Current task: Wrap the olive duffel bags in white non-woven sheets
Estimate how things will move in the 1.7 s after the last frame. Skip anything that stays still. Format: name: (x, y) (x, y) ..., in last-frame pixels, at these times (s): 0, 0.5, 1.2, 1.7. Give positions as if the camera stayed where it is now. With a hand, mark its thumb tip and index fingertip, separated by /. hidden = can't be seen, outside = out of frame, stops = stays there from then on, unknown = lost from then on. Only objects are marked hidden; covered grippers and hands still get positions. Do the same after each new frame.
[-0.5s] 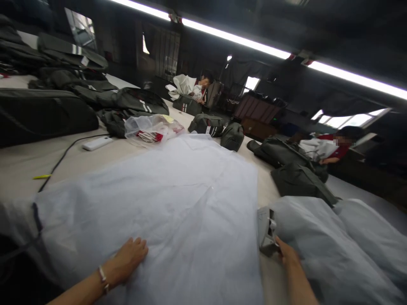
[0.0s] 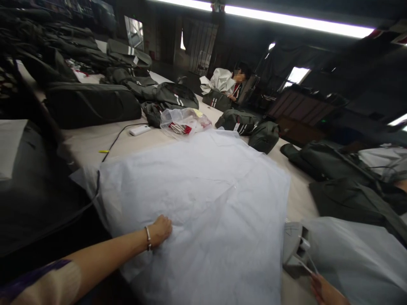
white non-woven sheet: (200, 212) (201, 213) (205, 204) (205, 204)

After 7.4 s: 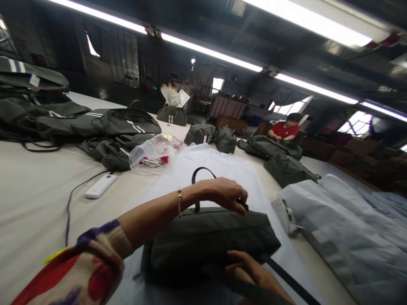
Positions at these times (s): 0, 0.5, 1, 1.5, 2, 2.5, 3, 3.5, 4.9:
olive duffel bag with white stripes: (210, 244) (197, 244) (191, 244) (207, 253) (242, 280) (240, 275) (231, 258) (219, 239) (219, 247)
left hand: (250, 217)/(244, 208) (220, 181)/(222, 182) (226, 198)/(235, 194) (237, 209)/(238, 208) (259, 218)/(246, 182) (238, 226)/(230, 199) (217, 242)/(216, 236) (207, 217)/(204, 220) (197, 259)/(195, 249)
right hand: (233, 267)/(227, 258) (246, 199)/(237, 195) (236, 187)/(238, 195) (257, 211)/(251, 212) (255, 191)/(241, 175) (252, 229)/(238, 208) (245, 180)/(240, 171) (230, 179)/(225, 185) (243, 198)/(243, 203)

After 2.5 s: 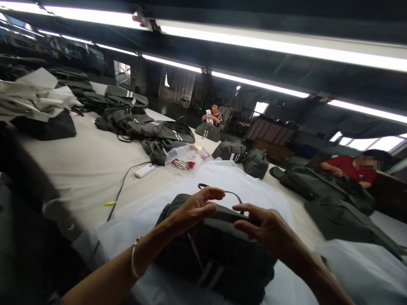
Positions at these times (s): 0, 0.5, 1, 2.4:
olive duffel bag with white stripes: (213, 250) (217, 253) (213, 239) (213, 250)
left hand: (219, 207)/(224, 194) (208, 234)/(209, 231) (207, 211)/(204, 214) (189, 241)/(191, 236)
right hand: (236, 224)/(232, 208) (248, 191)/(246, 182) (238, 190)/(235, 197) (252, 220)/(253, 226)

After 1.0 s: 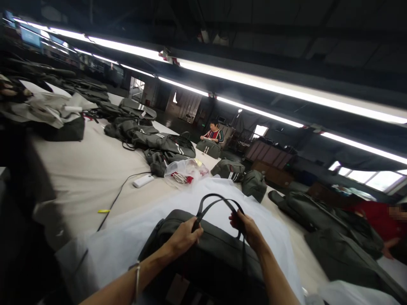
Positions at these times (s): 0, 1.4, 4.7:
olive duffel bag with white stripes: (207, 261) (202, 275) hidden
left hand: (203, 229)/(200, 232) (182, 260)/(184, 256) (186, 211)/(190, 208)
right hand: (235, 210)/(231, 217) (248, 245)/(248, 253) unknown

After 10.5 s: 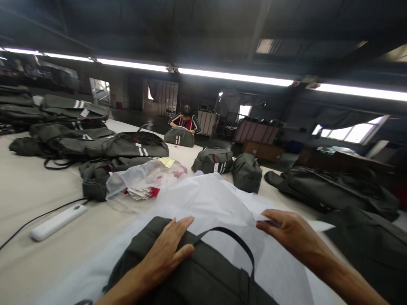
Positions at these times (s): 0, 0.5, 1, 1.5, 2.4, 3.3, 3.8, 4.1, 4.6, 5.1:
olive duffel bag with white stripes: (184, 271) outside outside outside outside outside outside outside stops
white non-woven sheet: (219, 208) (213, 238) (195, 224) (200, 237) (189, 239) (192, 240) (192, 240) (192, 240) (191, 225) (149, 250)
left hand: (190, 246)/(193, 218) (173, 206)/(183, 195) (136, 204)/(146, 204) (103, 248)/(116, 254) (122, 251)/(127, 253) unknown
right hand: (257, 224)/(263, 228) outside outside outside outside outside outside outside outside unknown

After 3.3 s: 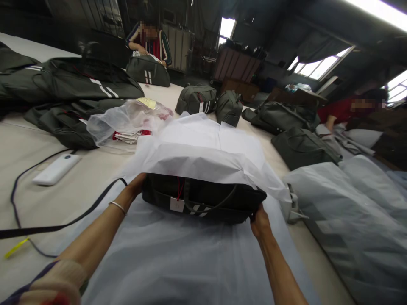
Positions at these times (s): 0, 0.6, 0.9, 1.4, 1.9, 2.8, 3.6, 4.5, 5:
olive duffel bag with white stripes: (200, 198) (197, 207) (193, 203) (193, 203) (193, 203) (193, 203) (193, 203) (191, 223) (193, 221)
white non-woven sheet: (203, 152) (203, 152) (203, 152) (198, 145) (187, 151) (195, 175) (190, 160) (191, 173) (186, 176)
right hand: (257, 196)/(250, 192) (260, 213)/(248, 206) (275, 220)/(287, 215) (249, 179)/(244, 174) (287, 199)/(277, 194) (268, 223)/(255, 214) (280, 198)/(268, 192) (252, 244)/(236, 226) (289, 218)/(306, 207)

